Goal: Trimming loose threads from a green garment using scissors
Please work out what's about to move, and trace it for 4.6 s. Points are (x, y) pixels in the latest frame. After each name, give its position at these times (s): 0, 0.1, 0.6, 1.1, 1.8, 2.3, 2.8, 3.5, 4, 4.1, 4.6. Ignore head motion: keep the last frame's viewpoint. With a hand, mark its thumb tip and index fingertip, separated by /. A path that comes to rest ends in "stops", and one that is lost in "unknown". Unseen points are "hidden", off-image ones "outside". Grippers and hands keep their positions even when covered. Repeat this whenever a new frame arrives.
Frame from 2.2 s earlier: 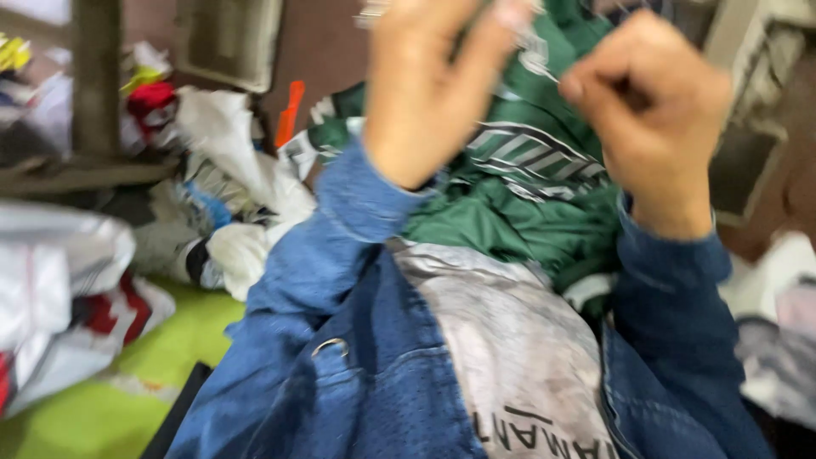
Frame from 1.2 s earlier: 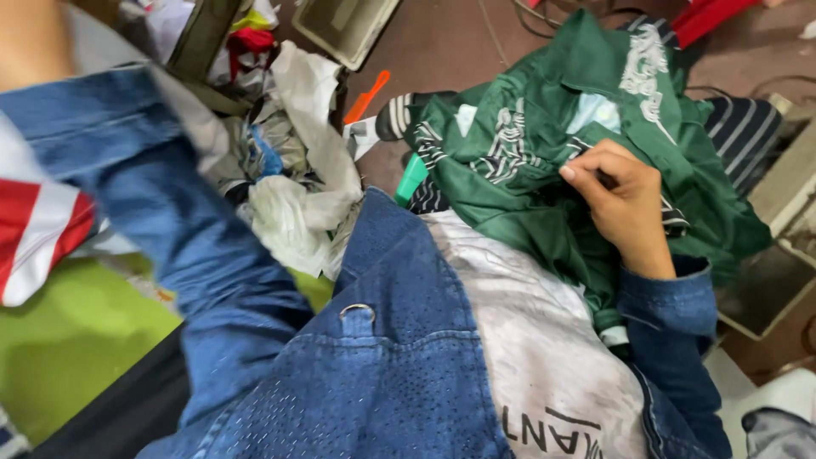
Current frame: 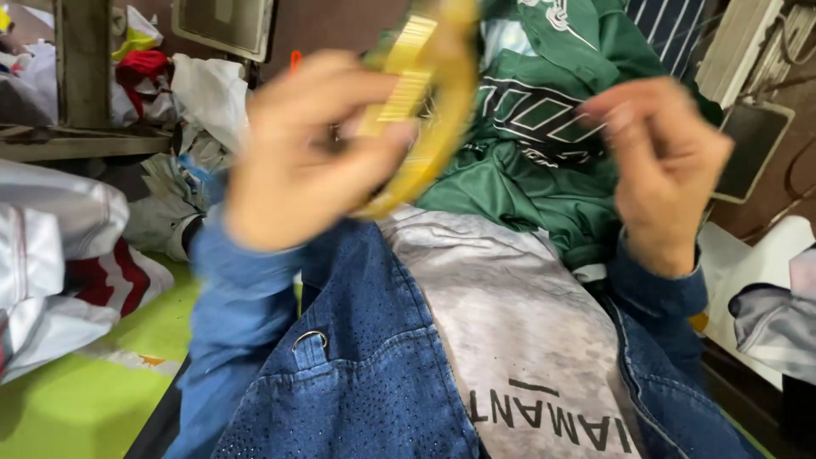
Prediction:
gold-handled scissors: (449, 32) (555, 69) (754, 129) (714, 162) (678, 162) (604, 176) (560, 170) (562, 166) (563, 165) (562, 165) (555, 166)
left hand: (402, 127)/(403, 90) (504, 146)/(510, 112) (526, 116)/(541, 110) (513, 106)/(511, 108) (522, 63)/(517, 65) (487, 18)/(501, 15) (505, 41)/(514, 48) (516, 62)/(509, 71) (521, 63)/(516, 71) (522, 65)/(519, 70) (529, 70)/(518, 77)
right hand: (611, 107)/(589, 112) (569, 152)/(557, 145) (653, 139)/(667, 123) (652, 195)/(671, 161) (640, 195)/(632, 175) (626, 233)/(567, 210) (586, 211)/(545, 228) (585, 211)/(545, 221) (582, 212)/(544, 221) (580, 212)/(543, 221) (558, 206)/(546, 219)

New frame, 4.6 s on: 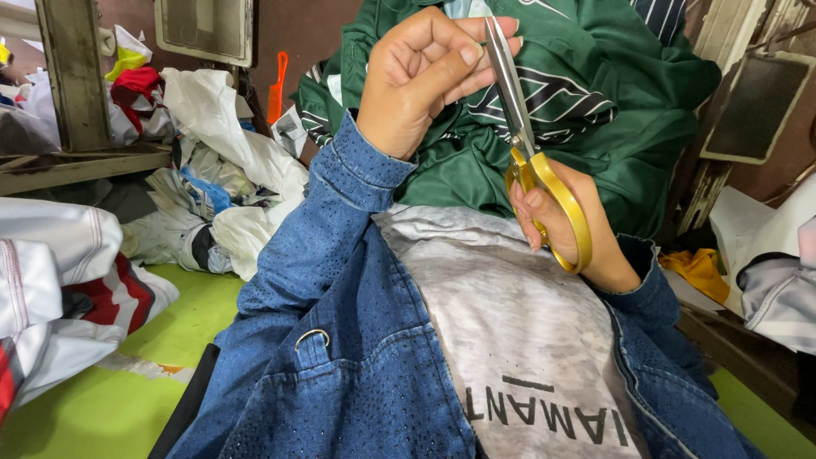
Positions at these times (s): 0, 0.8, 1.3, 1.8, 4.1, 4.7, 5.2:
gold-handled scissors: (523, 150) (538, 145) (561, 134) (444, 88) hidden hidden hidden
left hand: (478, 53)/(469, 61) (482, 53)/(482, 58) (426, 46)/outside (454, 102)/(461, 108) (253, 112)/(273, 112) (501, 132)/(503, 119) (492, 114)/(511, 111)
right hand: (525, 193)/(521, 206) (535, 186)/(528, 199) (546, 177)/(541, 192) (472, 178)/(478, 134) (507, 129)/(512, 143) (487, 119)/(508, 129) (544, 79)/(550, 71)

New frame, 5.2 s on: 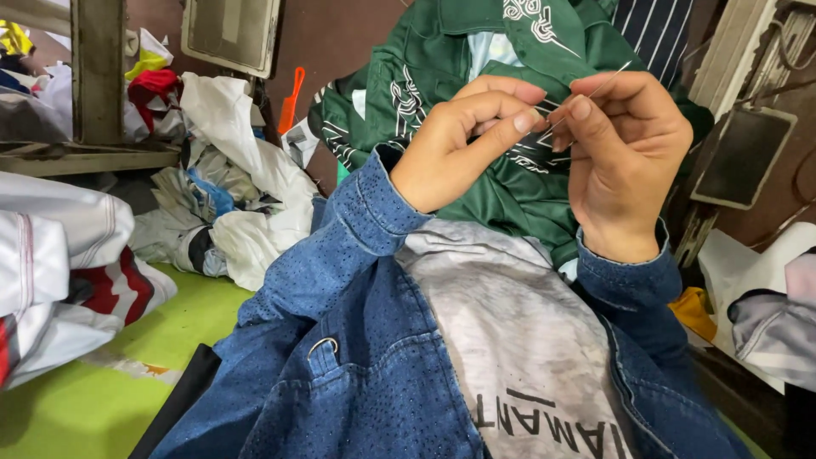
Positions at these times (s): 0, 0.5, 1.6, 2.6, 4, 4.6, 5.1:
sewing needle: (574, 99) (582, 97) (578, 113) hidden (495, 121) (477, 105) (477, 105)
left hand: (526, 123)/(542, 124) (536, 130)/(532, 140) (545, 136)/(549, 111) (447, 52)/(440, 42) (509, 123)/(503, 131) (499, 100)/(494, 111) (512, 108)/(504, 120)
right hand: (576, 96)/(580, 90) (577, 90)/(582, 88) (584, 105)/(583, 113) (497, 110)/(498, 119) (537, 111)/(538, 121) (527, 120)/(541, 78) (512, 115)/(515, 112)

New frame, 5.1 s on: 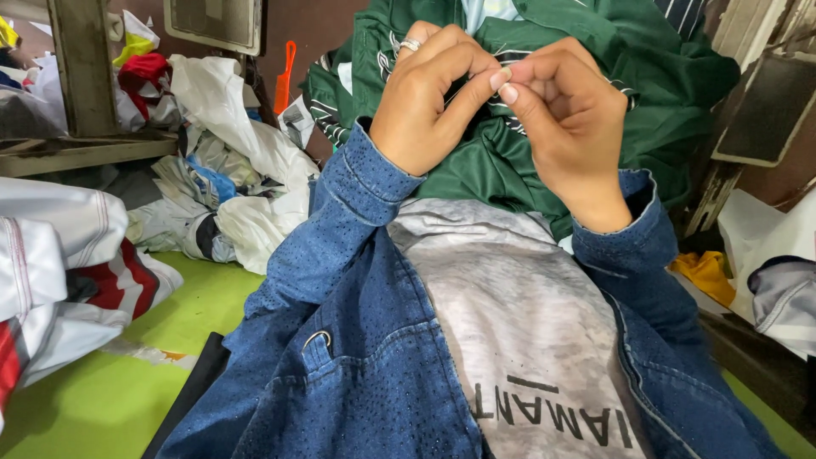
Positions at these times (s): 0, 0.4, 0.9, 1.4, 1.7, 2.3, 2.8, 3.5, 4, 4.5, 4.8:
sewing needle: (466, 71) (466, 71) (466, 71) (467, 70) (474, 76) (515, 104) hidden hidden hidden hidden hidden
thin green thread: (507, 77) (505, 75) (500, 58) (462, 29) (470, 43) (522, 71) (524, 74) (525, 76) (524, 79) stops
left hand: (505, 72)/(497, 86) (489, 59)/(480, 76) (461, 35)/(471, 37) (475, 52)/(451, 15) (484, 63)/(475, 28) (523, 106)/(523, 87) (521, 107)/(526, 86) (519, 107)/(523, 86) stops
right hand: (507, 80)/(510, 77) (515, 73)/(518, 76) (526, 74)/(532, 78) unknown

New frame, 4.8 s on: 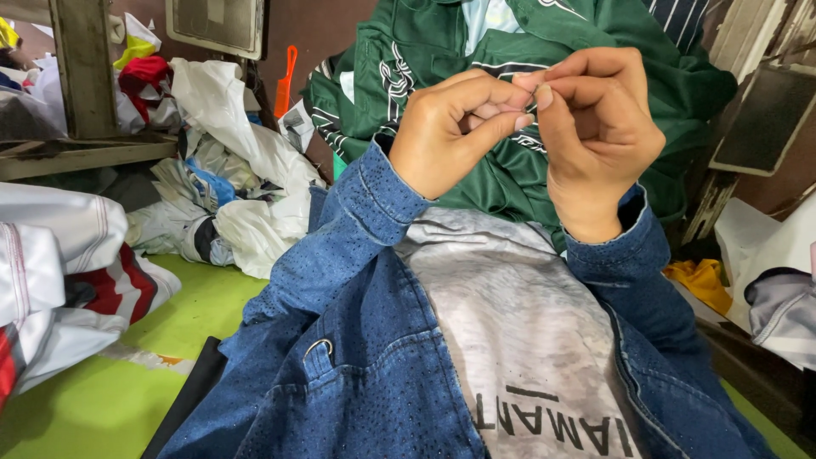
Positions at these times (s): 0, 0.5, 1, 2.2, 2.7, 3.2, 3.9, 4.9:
thin green thread: (532, 98) (532, 98) (532, 100) outside outside hidden hidden (459, 56)
left hand: (526, 119)/(527, 103) (526, 120)/(529, 105) (526, 122)/(526, 106) (413, 8)/(404, 19) outside outside/(421, 3) (523, 50)/(532, 65) (304, 58)/(300, 74)
right hand: (544, 81)/(543, 96) (542, 82)/(544, 98) (542, 82)/(541, 95) outside unknown

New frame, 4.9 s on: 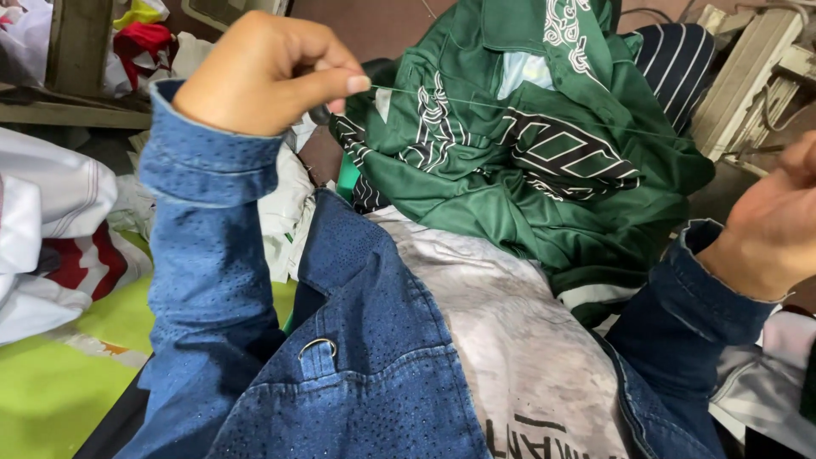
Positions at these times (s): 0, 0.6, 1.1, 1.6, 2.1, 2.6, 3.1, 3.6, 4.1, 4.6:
thin green thread: (510, 108) hidden hidden (619, 121) (603, 139) (598, 130) (605, 101) (622, 87) (610, 85) (622, 86)
left hand: (368, 78)/(358, 91) (394, 28)/(405, 43) (533, 112)/(537, 101) (594, 117)/(588, 119) (582, 136)/(569, 135) (536, 121)/(543, 127) (480, 82)/(490, 88) (458, 66)/(470, 71) (440, 69)/(452, 70) (435, 51)/(441, 69)

